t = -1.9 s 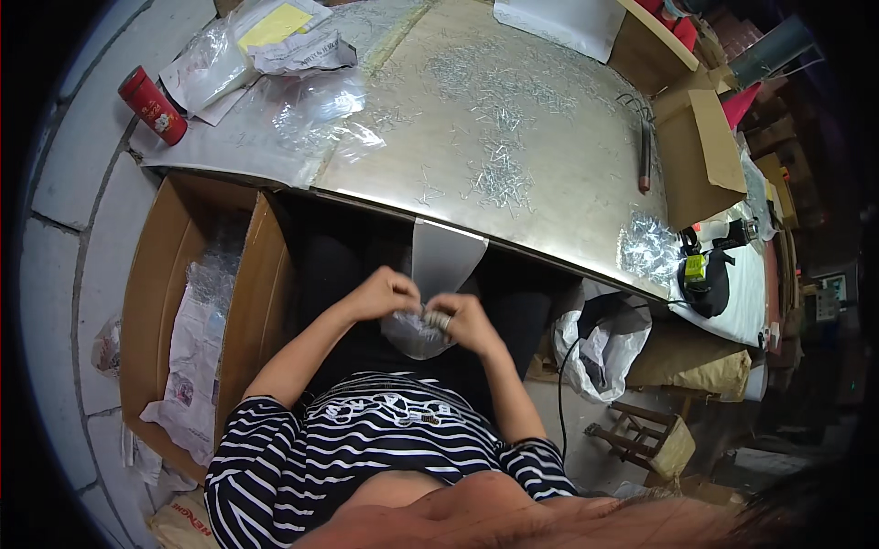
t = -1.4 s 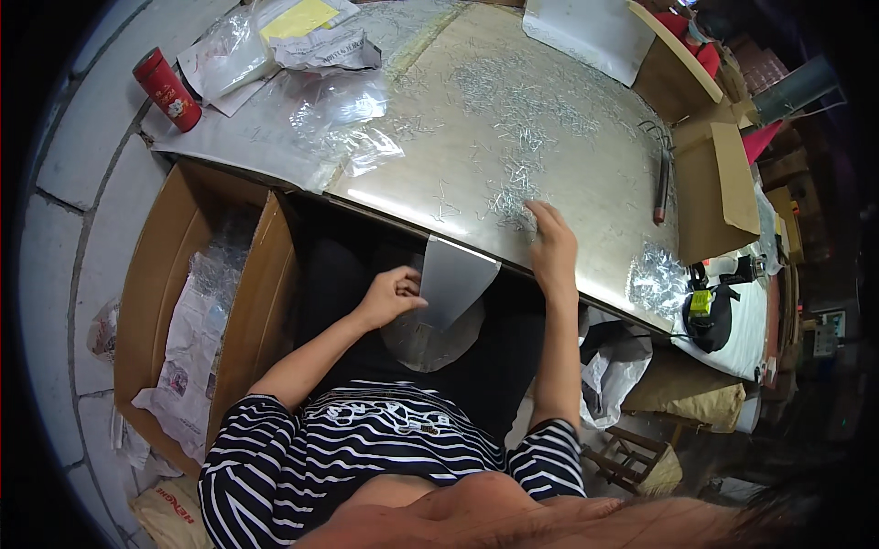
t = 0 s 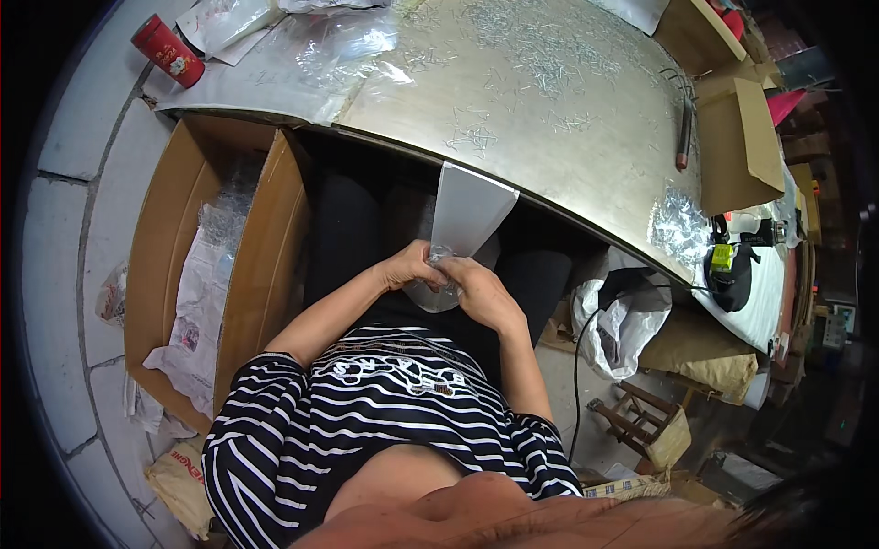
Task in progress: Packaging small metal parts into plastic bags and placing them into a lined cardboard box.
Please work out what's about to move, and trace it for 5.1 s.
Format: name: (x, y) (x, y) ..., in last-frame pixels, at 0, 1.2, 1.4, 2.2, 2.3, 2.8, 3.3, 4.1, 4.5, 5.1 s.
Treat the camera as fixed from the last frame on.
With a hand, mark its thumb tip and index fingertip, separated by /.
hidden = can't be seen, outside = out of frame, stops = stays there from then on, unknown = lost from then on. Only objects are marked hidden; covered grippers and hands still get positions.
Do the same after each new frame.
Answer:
small clear plastic bag: (439, 274) (634, 197) (675, 214) (670, 223) stops
small clear plastic bag: hidden hidden hidden (397, 133) (426, 147) (436, 273) (453, 249) (441, 250) (444, 256) (449, 264)
left hand: (444, 281)/(454, 263) (432, 234)/(451, 244) (437, 230)/(449, 235) (400, 130)/(398, 135) (419, 132)/(414, 137) (444, 245)/(446, 246) (448, 244)/(449, 219) (412, 215)/(438, 243) (418, 204)/(446, 237) (440, 258)/(466, 252)
right hand: (464, 277)/(448, 257) (648, 213)/(649, 210) (671, 226)/(677, 219) (537, 135)/(529, 113) (529, 144)/(531, 125) (450, 261)/(451, 258) (577, 179)/(575, 165) (492, 180)/(495, 148) (512, 168)/(504, 135) (494, 254)/(485, 228)

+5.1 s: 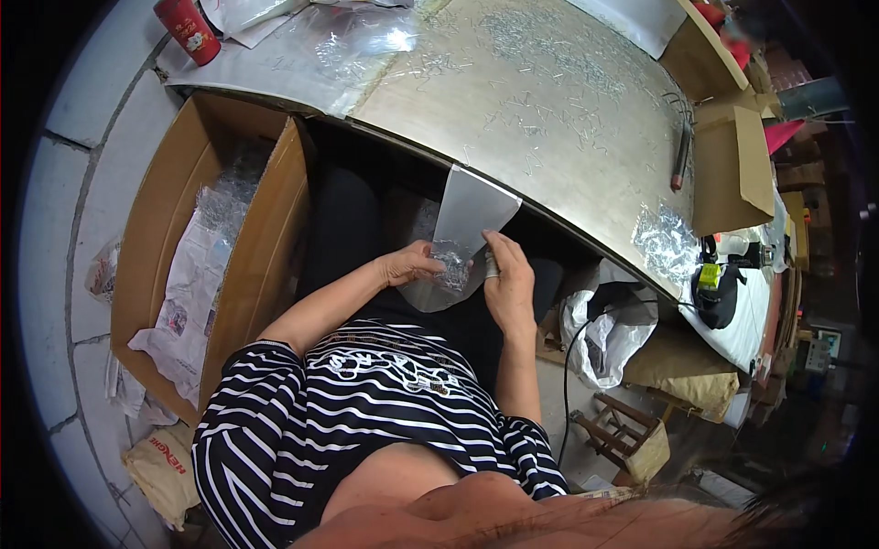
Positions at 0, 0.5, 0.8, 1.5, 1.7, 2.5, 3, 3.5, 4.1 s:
small clear plastic bag: (449, 265) (436, 283) (439, 291) (463, 259) (544, 236) (653, 236) stops
small clear plastic bag: hidden hidden hidden hidden hidden (379, 34) (395, 71) (413, 109) (443, 105)
left hand: (440, 258)/(464, 255) (436, 288)/(444, 275) (443, 258)/(458, 279) (455, 255)/(461, 246) (438, 230)/(451, 233) (396, 106)/(396, 86) (417, 136)/(406, 103) (408, 150)/(413, 130) (404, 89)/(387, 65)
right hand: (494, 258)/(488, 232) (448, 272)/(441, 256) (479, 253)/(474, 237) (473, 241)/(474, 235) (559, 226)/(556, 223) (497, 150)/(498, 120) (538, 128)/(543, 105) (536, 145)/(538, 121) (456, 136)/(457, 123)

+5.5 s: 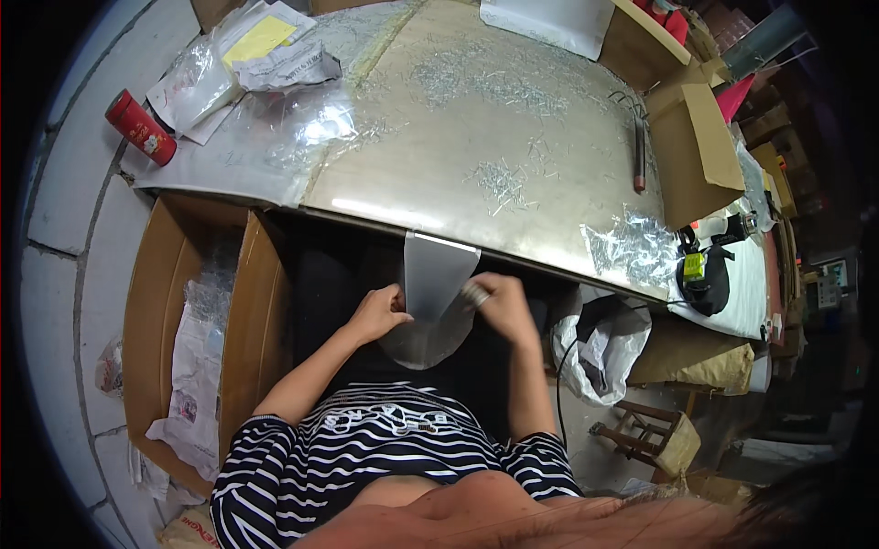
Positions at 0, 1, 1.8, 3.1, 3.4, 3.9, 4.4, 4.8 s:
small clear plastic bag: (427, 320) (415, 325) (424, 349) (595, 243) stops
small clear plastic bag: hidden hidden hidden (374, 201) (390, 248) (424, 338) (427, 311) (426, 318)
left hand: (410, 318)/(402, 305) (382, 272)/(409, 306) (425, 336)/(435, 335) (370, 226)/(370, 210) (386, 226)/(386, 221) (409, 329)/(401, 324) (417, 297)/(413, 283) (404, 281)/(431, 292)
right hand: (467, 290)/(466, 288) (459, 258)/(450, 233) (434, 326)/(432, 304) (454, 155)/(453, 131) (453, 220)/(459, 199) (447, 335)/(439, 328) (499, 177)/(491, 154) (457, 210)/(457, 185)

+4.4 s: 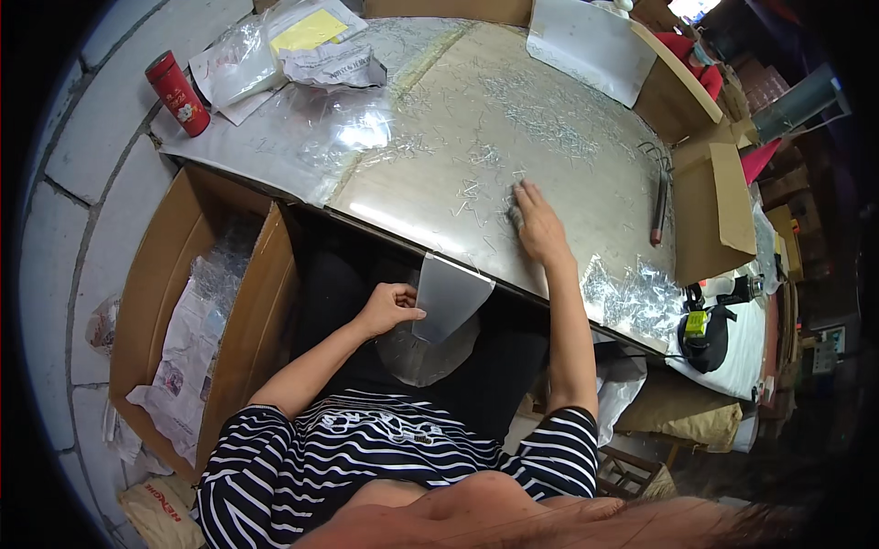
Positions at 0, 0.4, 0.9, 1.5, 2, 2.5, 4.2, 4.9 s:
small clear plastic bag: (431, 329) (429, 336) (427, 343) (426, 346) (424, 347) (414, 358) (436, 308) (421, 312)
left hand: (423, 314)/(421, 300) (413, 296)/(437, 312) (406, 301)/(442, 325) (425, 353)/(440, 334) (408, 361)/(429, 339) (415, 366)/(428, 351) (426, 287)/(437, 278) (417, 321)/(423, 314)
right hand: (521, 210)/(517, 186) (477, 235)/(480, 212) (479, 331)/(473, 314) (458, 270)/(457, 250) (458, 297)/(450, 268) (425, 357)/(414, 342) (454, 291)/(455, 288) (444, 292)/(443, 287)

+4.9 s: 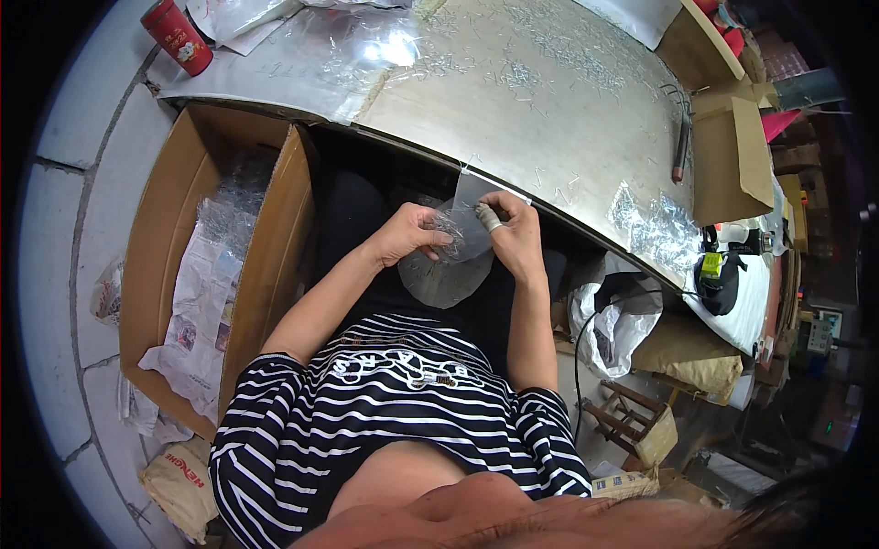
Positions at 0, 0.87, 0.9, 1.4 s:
small clear plastic bag: (455, 232) (470, 241) (469, 240) (612, 213)
left hand: (450, 242)/(456, 234) (455, 220)/(463, 222) (459, 218)/(467, 223) (555, 218)/(555, 202)
right hand: (480, 211)/(479, 206) (481, 226)/(486, 212) (477, 231)/(481, 218) (622, 211)/(623, 217)

